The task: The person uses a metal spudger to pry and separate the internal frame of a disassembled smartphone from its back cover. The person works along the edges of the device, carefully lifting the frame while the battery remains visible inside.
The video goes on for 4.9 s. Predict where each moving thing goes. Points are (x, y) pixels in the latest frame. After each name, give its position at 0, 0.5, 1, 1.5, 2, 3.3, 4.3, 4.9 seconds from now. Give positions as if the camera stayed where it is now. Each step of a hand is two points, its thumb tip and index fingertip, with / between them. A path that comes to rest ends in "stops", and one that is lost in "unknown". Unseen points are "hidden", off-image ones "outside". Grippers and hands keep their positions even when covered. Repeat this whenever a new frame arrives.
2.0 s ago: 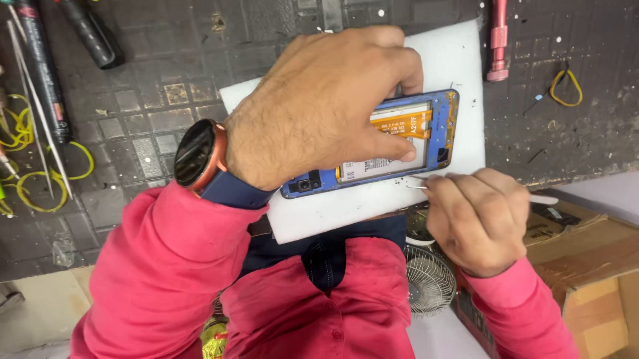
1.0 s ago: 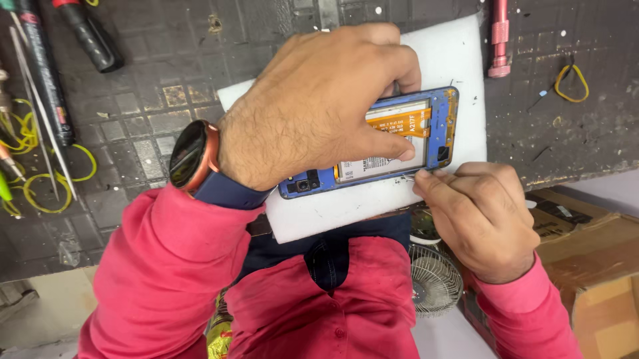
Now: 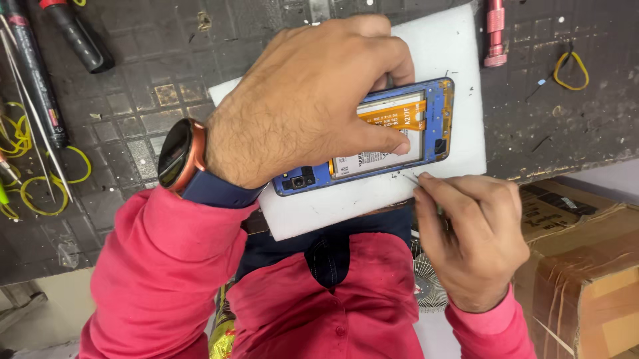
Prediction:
thin metal spudger tool: (457, 202) (454, 202) (453, 201) (453, 204) (466, 200) (443, 210) (443, 213) (413, 216)
right hand: (421, 190)/(429, 176) (414, 185)/(422, 177) (414, 183)/(418, 175) (414, 180)/(416, 174) (419, 181)/(414, 170) (396, 179)/(396, 178) (391, 184)/(388, 181) (361, 195)/(354, 189)

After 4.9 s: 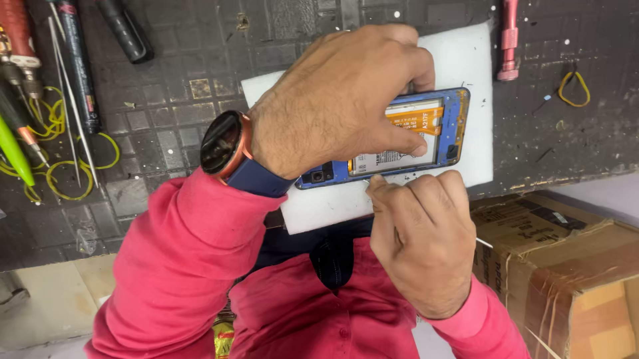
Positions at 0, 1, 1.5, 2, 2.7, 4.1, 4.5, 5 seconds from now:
thin metal spudger tool: (430, 212) (560, 205) (598, 200) (497, 212) (470, 196) (442, 192) (436, 185) (436, 177)
right hand: (379, 191)/(375, 185) (541, 202)/(538, 195) (586, 218)/(591, 206) (458, 201)/(447, 196) (464, 184)/(460, 185) (412, 181)/(413, 178) (406, 178)/(404, 173) (396, 175)/(393, 170)

